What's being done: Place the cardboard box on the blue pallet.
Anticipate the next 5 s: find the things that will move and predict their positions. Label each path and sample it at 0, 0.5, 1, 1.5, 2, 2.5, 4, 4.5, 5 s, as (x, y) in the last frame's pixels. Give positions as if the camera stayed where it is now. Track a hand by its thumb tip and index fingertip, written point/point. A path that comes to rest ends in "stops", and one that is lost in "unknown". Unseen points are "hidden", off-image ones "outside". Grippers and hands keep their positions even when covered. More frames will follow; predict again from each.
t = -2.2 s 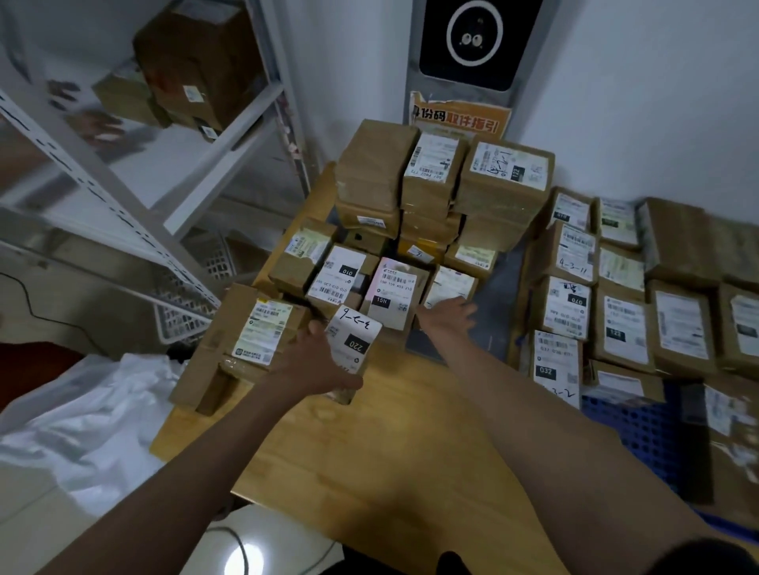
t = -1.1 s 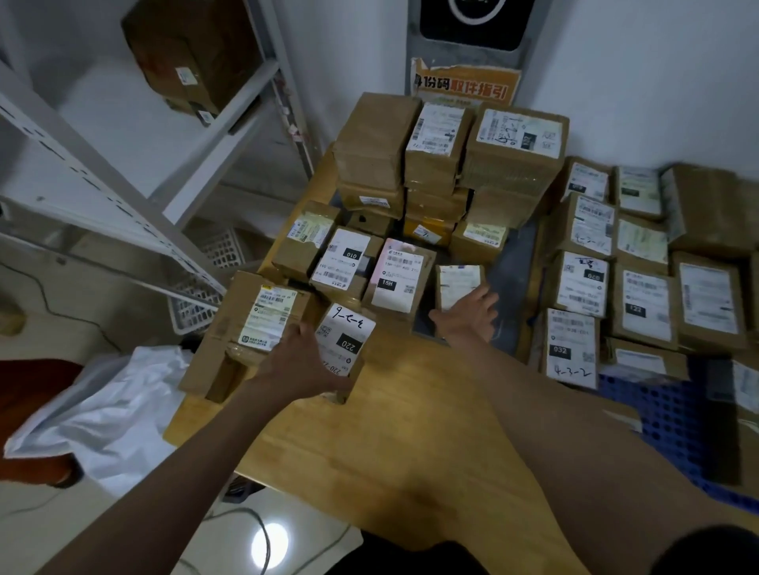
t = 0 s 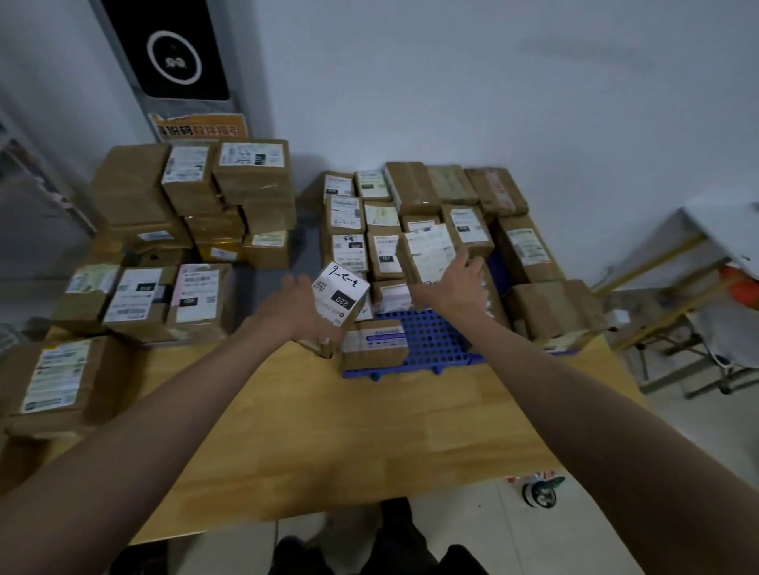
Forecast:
small cardboard box with white 220 label: (337, 302) (390, 276) (382, 269) (380, 265) (408, 259) (469, 308) (451, 320) (442, 325) (442, 325)
small cardboard box with pale label marked 2-2-3: (429, 255) (463, 273) (446, 271) (437, 279) stops
left hand: (345, 336)/(309, 285) (405, 306)/(360, 266) (397, 295)/(353, 262) (394, 288)/(351, 253) (417, 288)/(382, 252) (454, 335)/(448, 287) (438, 342)/(428, 301) (369, 296)/(362, 277) (276, 354)/(257, 333)
right hand: (413, 287)/(465, 246) (448, 291)/(490, 266) (432, 288)/(471, 267) (422, 293)/(459, 275) (452, 283)/(471, 266) (487, 328)/(481, 271) (468, 341)/(462, 295) (439, 280)/(437, 266) (349, 306)/(339, 290)

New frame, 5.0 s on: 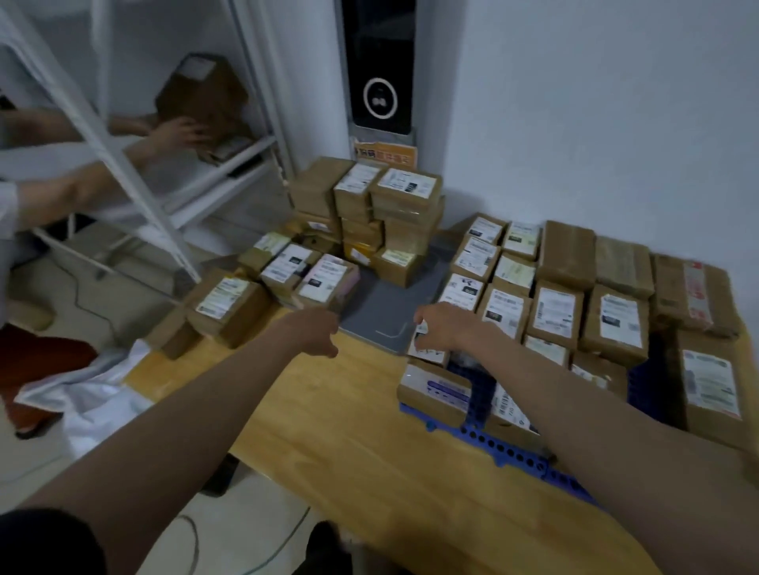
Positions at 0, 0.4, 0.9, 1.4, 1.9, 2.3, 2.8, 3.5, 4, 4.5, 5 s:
taped cardboard box with yellowish label: (266, 250) (266, 250) (266, 250) (266, 250) (266, 250) (271, 244) (241, 228) (289, 270) (351, 307) (432, 349) (527, 381)
left hand: (337, 350)/(336, 326) (281, 339)/(281, 320) (217, 328)/(220, 317) (227, 294)/(226, 283) (253, 266)/(239, 256) (265, 268)/(243, 249) (223, 252)/(210, 223) (250, 287)/(265, 239) (307, 318)/(325, 269) (389, 363)/(402, 304) (482, 393)/(495, 332)
right hand: (417, 341)/(418, 322) (345, 332)/(351, 316) (279, 330)/(292, 318) (266, 299)/(279, 294) (283, 274)/(284, 266) (289, 273)/(293, 273) (261, 242)/(281, 216) (289, 287)/(316, 254) (361, 336)/(391, 294) (450, 391)/(489, 341) (552, 434)/(600, 380)

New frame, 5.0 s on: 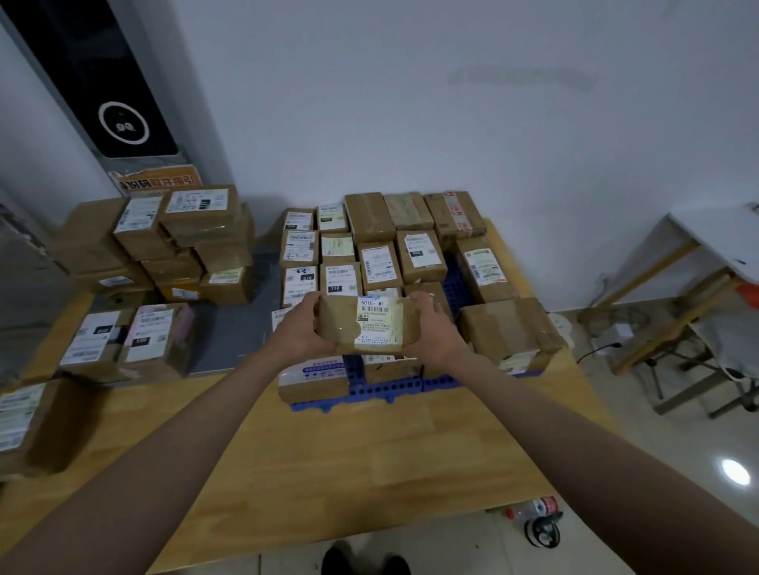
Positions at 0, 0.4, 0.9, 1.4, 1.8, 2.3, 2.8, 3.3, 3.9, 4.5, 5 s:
taped cardboard box with yellowish label: (369, 322) (412, 302) (466, 268) (483, 244) (470, 245) (464, 247) (464, 251) (457, 251) (458, 259) stops
left hand: (339, 349)/(328, 297) (382, 327)/(371, 279) (453, 275)/(438, 229) (469, 254)/(447, 220) (453, 268)/(442, 250) (449, 285)/(436, 258) (448, 288)/(434, 260) (449, 280)/(434, 255) (458, 279)/(453, 250) (455, 271)/(450, 251) (406, 273)/(397, 255)
right hand: (398, 349)/(411, 294) (436, 328)/(454, 275) (476, 296)/(506, 258) (488, 256)/(514, 247) (469, 251)/(494, 255) (462, 252)/(488, 256) (458, 260)/(490, 255) (449, 269)/(477, 259) (477, 283)/(495, 257) (481, 277)/(495, 249) (444, 261)/(439, 251)

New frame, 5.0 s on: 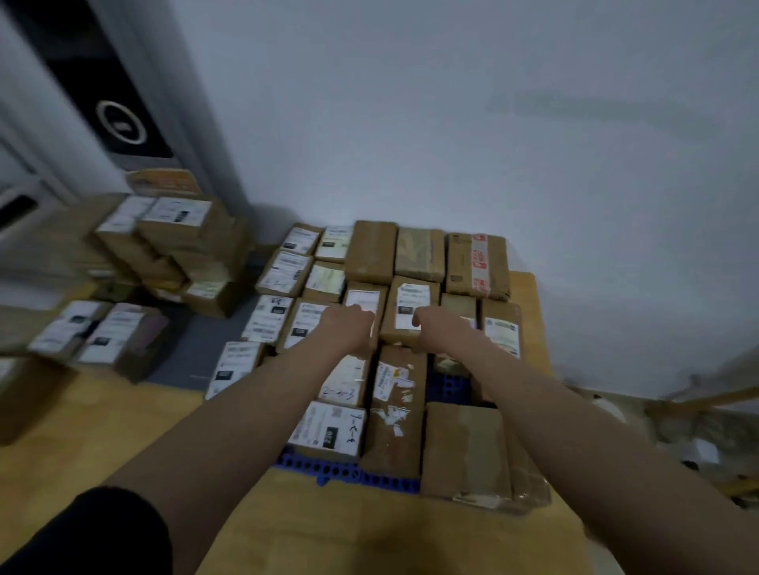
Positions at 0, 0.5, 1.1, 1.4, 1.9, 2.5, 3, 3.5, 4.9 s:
wide cardboard box with 122 label marked 4-2-1: (181, 222) (181, 222) (181, 222) (181, 222) (181, 222) (195, 223) (201, 214) (188, 272) (365, 352)
left hand: (362, 348)/(364, 320) (211, 387)/(205, 363) (50, 401)/(70, 341) (61, 352)/(68, 332) (99, 282)/(93, 282) (146, 241)/(144, 224) (150, 229)/(146, 201) (126, 304)/(152, 255) (335, 398)/(336, 338)
right hand: (414, 344)/(417, 327) (273, 372)/(281, 351) (123, 395)/(146, 365) (129, 347)/(148, 331) (165, 287)/(181, 282) (186, 251)/(207, 236) (197, 240)/(217, 226) (143, 309)/(198, 288) (353, 399)/(404, 356)

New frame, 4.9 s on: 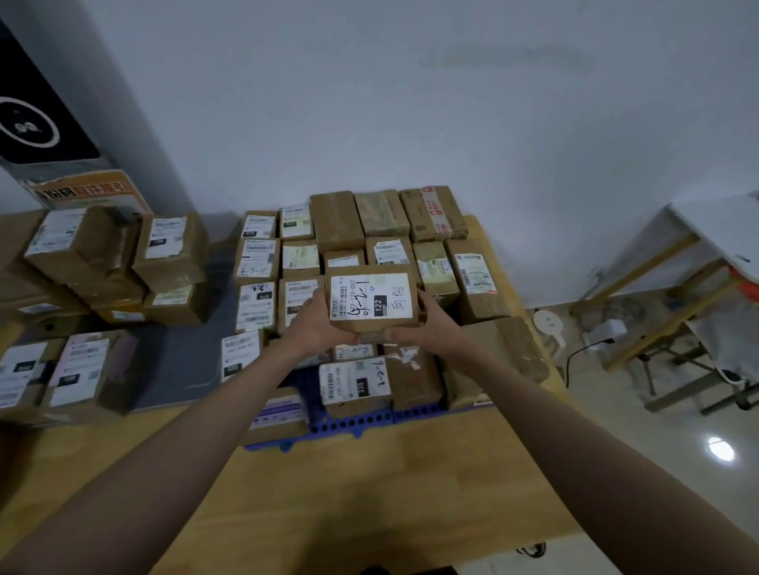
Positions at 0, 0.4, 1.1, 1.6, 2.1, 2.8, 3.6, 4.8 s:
wide cardboard box with 122 label marked 4-2-1: (372, 300) (422, 288) (442, 218) (434, 178) (430, 177) stops
left hand: (364, 343)/(341, 297) (425, 324)/(393, 290) (440, 243)/(420, 215) (428, 191)/(415, 189) (420, 203)/(404, 194) (349, 267)/(333, 245) (168, 381)/(140, 385) outside
right hand: (385, 335)/(410, 291) (455, 290)/(459, 275) (457, 239)/(471, 218) (449, 193)/(460, 179) (443, 190)/(462, 177) (398, 248)/(390, 230) (228, 331)/(227, 310) (37, 303)/(54, 302)

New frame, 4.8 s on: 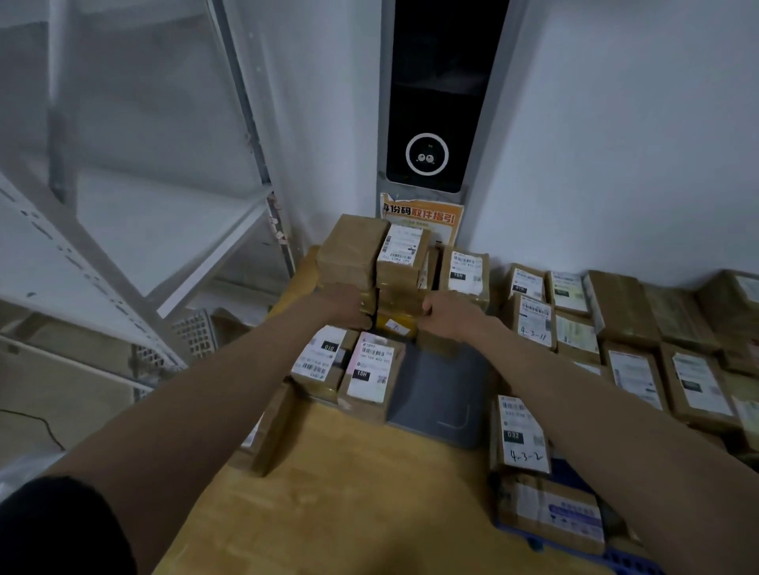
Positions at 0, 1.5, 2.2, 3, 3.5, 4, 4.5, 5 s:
narrow cardboard box with white barcode label: (402, 255) (428, 279) (514, 414) outside outside outside outside outside
left hand: (369, 321)/(359, 318) (425, 329)/(408, 296) (496, 460)/(478, 400) outside/(728, 463) outside outside outside outside
right hand: (418, 322)/(429, 325) (419, 324)/(449, 299) (512, 465)/(535, 432) outside outside outside outside outside

